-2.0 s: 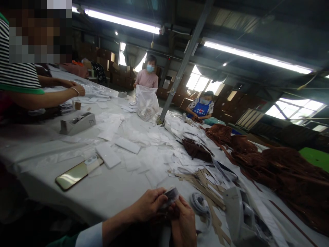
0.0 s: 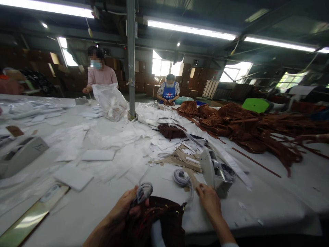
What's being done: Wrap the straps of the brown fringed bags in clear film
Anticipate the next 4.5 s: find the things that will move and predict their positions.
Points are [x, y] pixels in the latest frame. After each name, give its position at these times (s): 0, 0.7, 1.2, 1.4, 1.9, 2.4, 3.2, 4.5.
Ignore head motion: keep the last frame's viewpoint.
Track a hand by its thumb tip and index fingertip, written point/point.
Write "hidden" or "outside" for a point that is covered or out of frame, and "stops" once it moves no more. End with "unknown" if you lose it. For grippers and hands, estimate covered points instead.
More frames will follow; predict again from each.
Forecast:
coiled gray wrapped strap: [143, 192] [142, 192] [145, 196] [148, 201] [145, 196] [147, 205] stops
brown cardboard strip: [194, 180] [151, 200] [142, 189] [144, 190] [139, 187] [143, 194] [143, 194] hidden
left hand: [139, 184]/[148, 203] [138, 186]/[140, 195] [141, 197]/[140, 201] [143, 202]/[141, 203] [140, 197]/[145, 194] [146, 206]/[146, 205] [146, 203]/[145, 208] [143, 192]/[140, 203]
right hand: [198, 187]/[198, 187] [154, 202]/[151, 209] [145, 205]/[142, 199] [146, 208]/[143, 204] [147, 207]/[151, 201] [154, 198]/[149, 198] [152, 206]/[148, 197] [147, 209]/[140, 198]

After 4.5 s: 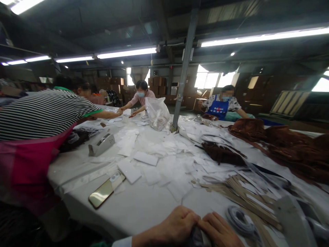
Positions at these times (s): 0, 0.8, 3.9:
coiled gray wrapped strap: [198, 235] [198, 241] [176, 194]
left hand: [195, 217]/[192, 229] [202, 244]/[208, 244] [175, 190]/[179, 198]
right hand: [199, 241]/[192, 222] [206, 231]/[200, 229] [210, 165]/[210, 164]

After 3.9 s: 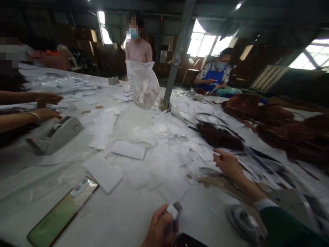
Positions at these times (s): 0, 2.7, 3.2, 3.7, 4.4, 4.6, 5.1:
coiled gray wrapped strap: [174, 211] hidden hidden hidden outside outside outside
right hand: [216, 160]/[214, 157] outside outside outside outside outside outside

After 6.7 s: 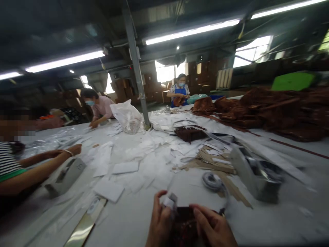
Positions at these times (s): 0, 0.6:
left hand: [169, 203]/[165, 192] [161, 208]/[164, 205]
right hand: [202, 205]/[194, 203] [211, 189]/[212, 182]

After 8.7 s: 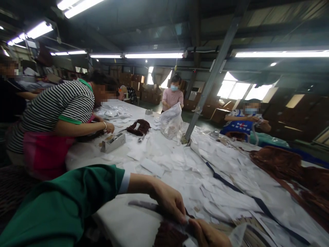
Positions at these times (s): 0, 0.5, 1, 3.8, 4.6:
coiled gray wrapped strap: hidden [192, 246] [192, 246] outside [200, 243]
coiled gray wrapped strap: [189, 220] [197, 225] [203, 226] outside outside
left hand: [185, 225]/[179, 228] [199, 221]/[187, 223] [184, 232]/[180, 220] [205, 228]/[201, 244] [197, 236]/outside

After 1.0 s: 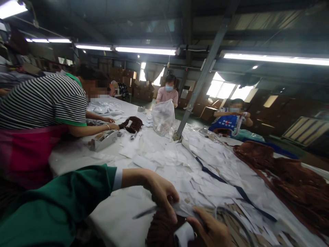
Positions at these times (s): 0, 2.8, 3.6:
coiled gray wrapped strap: [184, 235] [198, 239] [189, 230]
coiled gray wrapped strap: [193, 215] outside [232, 242]
left hand: [176, 222]/[171, 211] [194, 217]/[190, 231] [186, 224]/[177, 240]
right hand: [190, 216]/[189, 208] [196, 244]/[188, 236] [186, 245]/outside

